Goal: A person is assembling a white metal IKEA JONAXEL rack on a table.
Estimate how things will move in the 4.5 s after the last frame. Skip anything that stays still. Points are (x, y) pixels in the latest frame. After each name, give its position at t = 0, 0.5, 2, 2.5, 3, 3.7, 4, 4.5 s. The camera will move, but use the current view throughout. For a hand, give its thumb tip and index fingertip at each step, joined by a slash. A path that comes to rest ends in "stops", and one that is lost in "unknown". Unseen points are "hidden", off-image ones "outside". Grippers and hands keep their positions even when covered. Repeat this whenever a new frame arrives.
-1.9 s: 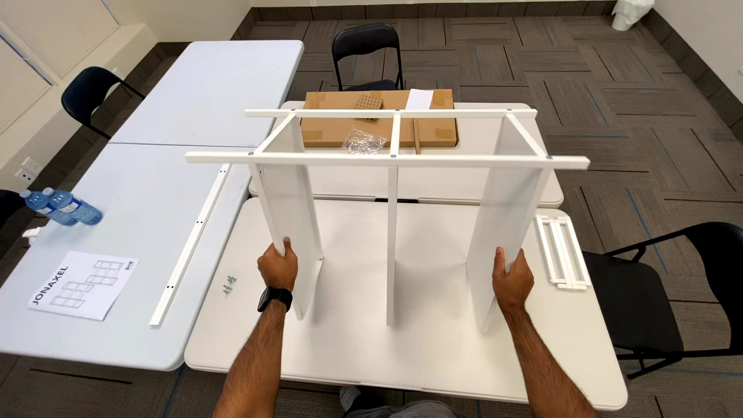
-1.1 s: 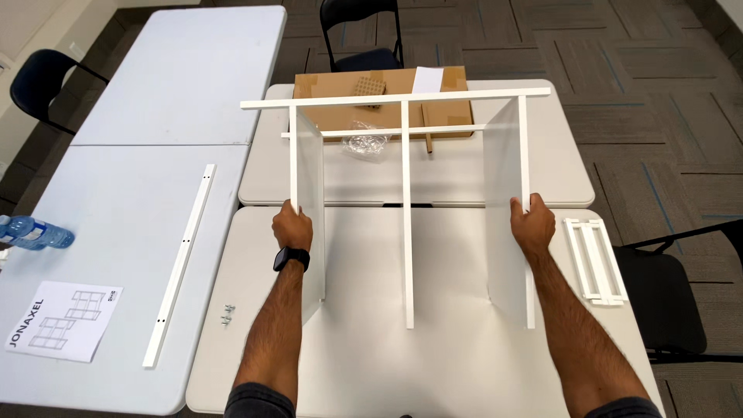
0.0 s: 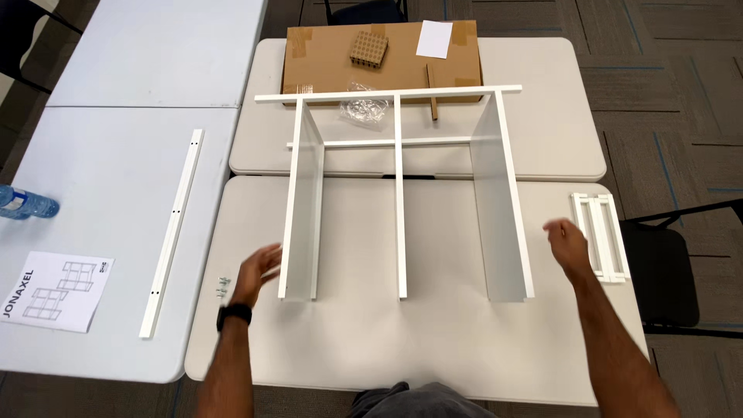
white rack frame with three shelves: (399, 189) (396, 191) (414, 221) (408, 191) (413, 190) (415, 195) (415, 203) (415, 203)
left hand: (265, 250)/(283, 244) (299, 291)/(301, 296) (229, 221)/(229, 204) (238, 185)/(237, 178) (247, 169)/(244, 165) (256, 185)/(246, 180) (260, 253)/(235, 234) (213, 365)/(207, 350)
right hand: (548, 219)/(541, 229) (497, 292)/(506, 296) (609, 189)/(604, 207) (604, 176)/(617, 160) (610, 173)/(619, 157) (611, 169)/(616, 166) (676, 193)/(675, 194) (457, 313)/(470, 331)

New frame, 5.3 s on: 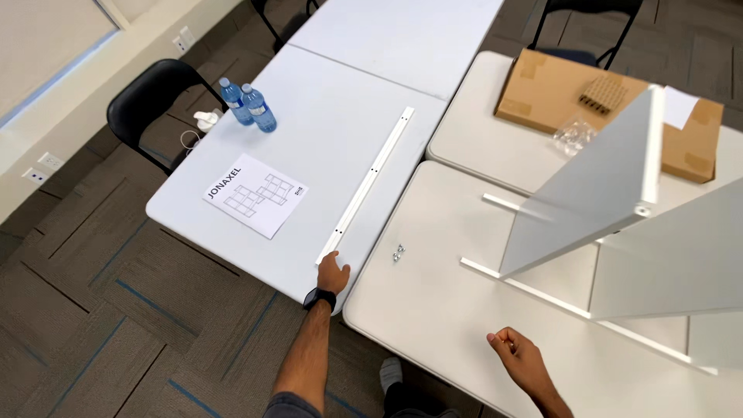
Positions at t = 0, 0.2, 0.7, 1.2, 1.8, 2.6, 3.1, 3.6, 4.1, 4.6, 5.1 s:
white metal rail with holes: (371, 182) (371, 182) (371, 182) (376, 179) (381, 177) (458, 128) (725, 208) outside outside outside outside
left hand: (348, 263)/(339, 251) (346, 262)/(335, 247) (343, 258)/(328, 244) (337, 254)/(328, 252) (357, 251)/(350, 243) (487, 296)/(494, 307) (559, 343)/(543, 347) (660, 291)/(645, 268) (734, 243)/(719, 227) (686, 218)/(688, 206) (680, 215)/(687, 204)
right hand: (490, 336)/(498, 353) (482, 325)/(491, 342) (479, 318)/(487, 335) (484, 320)/(490, 337) (487, 321)/(495, 338) (517, 281)/(498, 273) (734, 309)/(676, 278) outside outside outside outside

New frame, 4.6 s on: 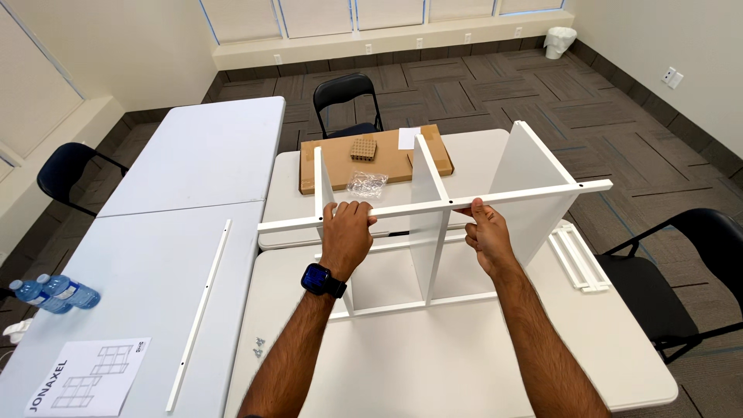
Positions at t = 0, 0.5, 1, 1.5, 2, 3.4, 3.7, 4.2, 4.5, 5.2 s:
white metal rail with holes: (441, 206) (438, 205) (438, 205) (438, 206) (438, 205) (469, 204) stops
left hand: (371, 220)/(368, 213) (367, 220)/(367, 212) (369, 218)/(367, 211) (368, 219)/(367, 211) (371, 218)/(370, 212) (283, 372)/(280, 367) (263, 361)/(258, 351) (265, 357)/(264, 349) (263, 354)/(265, 350) (264, 354)/(264, 360)
right hand: (478, 195)/(461, 207) (475, 196)/(463, 208) (473, 196)/(459, 208) (468, 197)/(458, 209) (471, 197)/(461, 208) (395, 352)/(387, 349) (381, 364)/(374, 363) (377, 368)/(371, 368) (372, 366)/(365, 365) (369, 362)/(363, 362)

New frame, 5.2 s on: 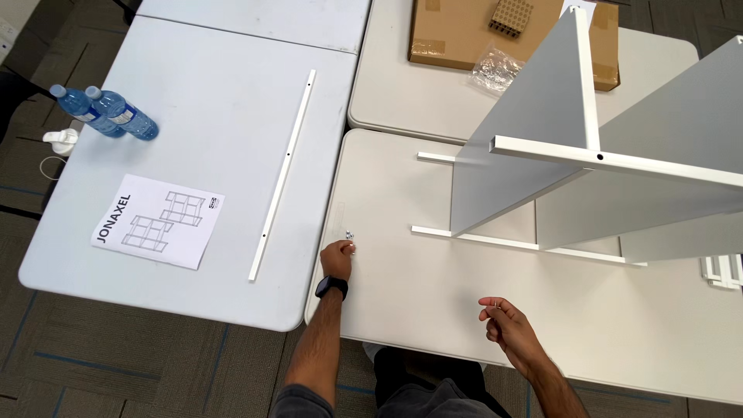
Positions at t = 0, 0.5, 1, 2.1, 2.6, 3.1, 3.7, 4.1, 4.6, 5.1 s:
small silver screw: (349, 247) (450, 268) (521, 269) (580, 147) (581, 147) (590, 151) (584, 149) (584, 150) (575, 148) (576, 149)
small silver screw: (349, 247) (450, 271) (515, 271) hidden hidden hidden hidden hidden hidden hidden
small silver screw: (349, 247) (451, 271) (516, 271) hidden hidden hidden hidden hidden hidden hidden
left hand: (348, 249)/(349, 257) (448, 268)/(448, 260) (524, 274)/(521, 266) (584, 213)/(579, 145) (576, 209)/(572, 145) (576, 207)/(571, 144) (577, 208)/(573, 143) (578, 209)/(575, 142) (583, 208)/(571, 143) (580, 209)/(567, 139)
right hand: (490, 308)/(480, 304) (471, 282)/(466, 279) (527, 273)/(523, 271) (591, 147)/(587, 140) (592, 148)/(582, 142) (604, 150)/(598, 152) (594, 151)/(591, 152) (598, 152)/(594, 147) (585, 147)/(585, 141) (587, 150)/(587, 139)

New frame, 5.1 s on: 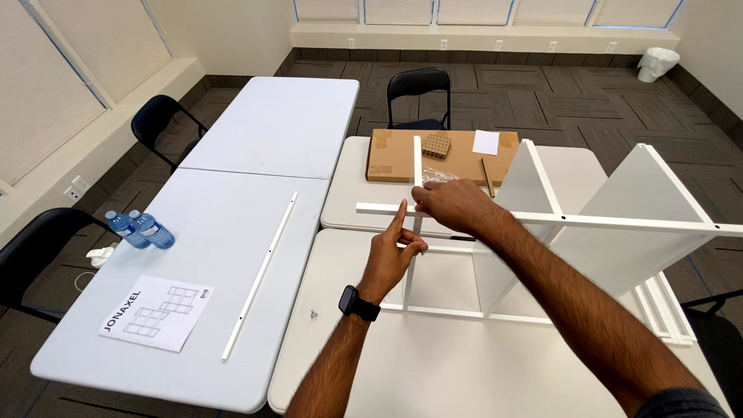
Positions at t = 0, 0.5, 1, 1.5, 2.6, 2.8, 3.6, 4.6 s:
left hand: (425, 244)/(404, 201) (423, 244)/(400, 200) (425, 246)/(403, 201) (422, 247)/(398, 201) (422, 248)/(400, 200) (423, 249)/(401, 201) (423, 252)/(402, 201) (481, 264)/(470, 248)
right hand: (420, 207)/(424, 202) (415, 205)/(426, 199) (417, 209)/(423, 205) (418, 210)/(422, 203) (416, 206)/(425, 204) (422, 208)/(424, 205) (413, 208)/(426, 207) (492, 275)/(487, 268)

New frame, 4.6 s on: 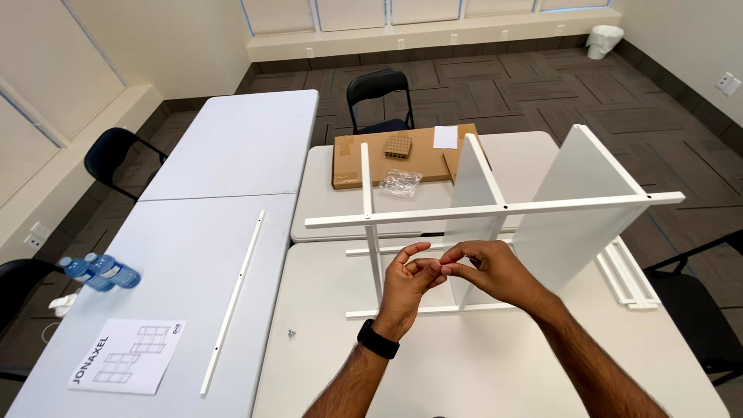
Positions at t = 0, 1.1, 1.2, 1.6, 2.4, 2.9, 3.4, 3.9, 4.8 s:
small silver screw: (441, 268) (522, 299) (528, 309) (511, 348) (524, 270) (507, 200) (498, 203) stops
small silver screw: (443, 268) (525, 304) (525, 314) (513, 353) (609, 275) (653, 194) (638, 191) stops
left hand: (437, 260)/(427, 245) (519, 290)/(509, 285) (525, 297)/(514, 291) (513, 349)/(513, 345) (517, 273)/(531, 270) (508, 196)/(507, 194) (496, 198)/(497, 195) (496, 204)/(498, 200) (484, 205)/(493, 202)
right hand: (447, 270)/(442, 263) (534, 302)/(530, 305) (534, 315)/(529, 317) (515, 354)/(511, 360) (611, 278)/(605, 275) (665, 186)/(660, 186) (650, 193)/(639, 190) (643, 193)/(629, 184) (646, 194)/(637, 187)

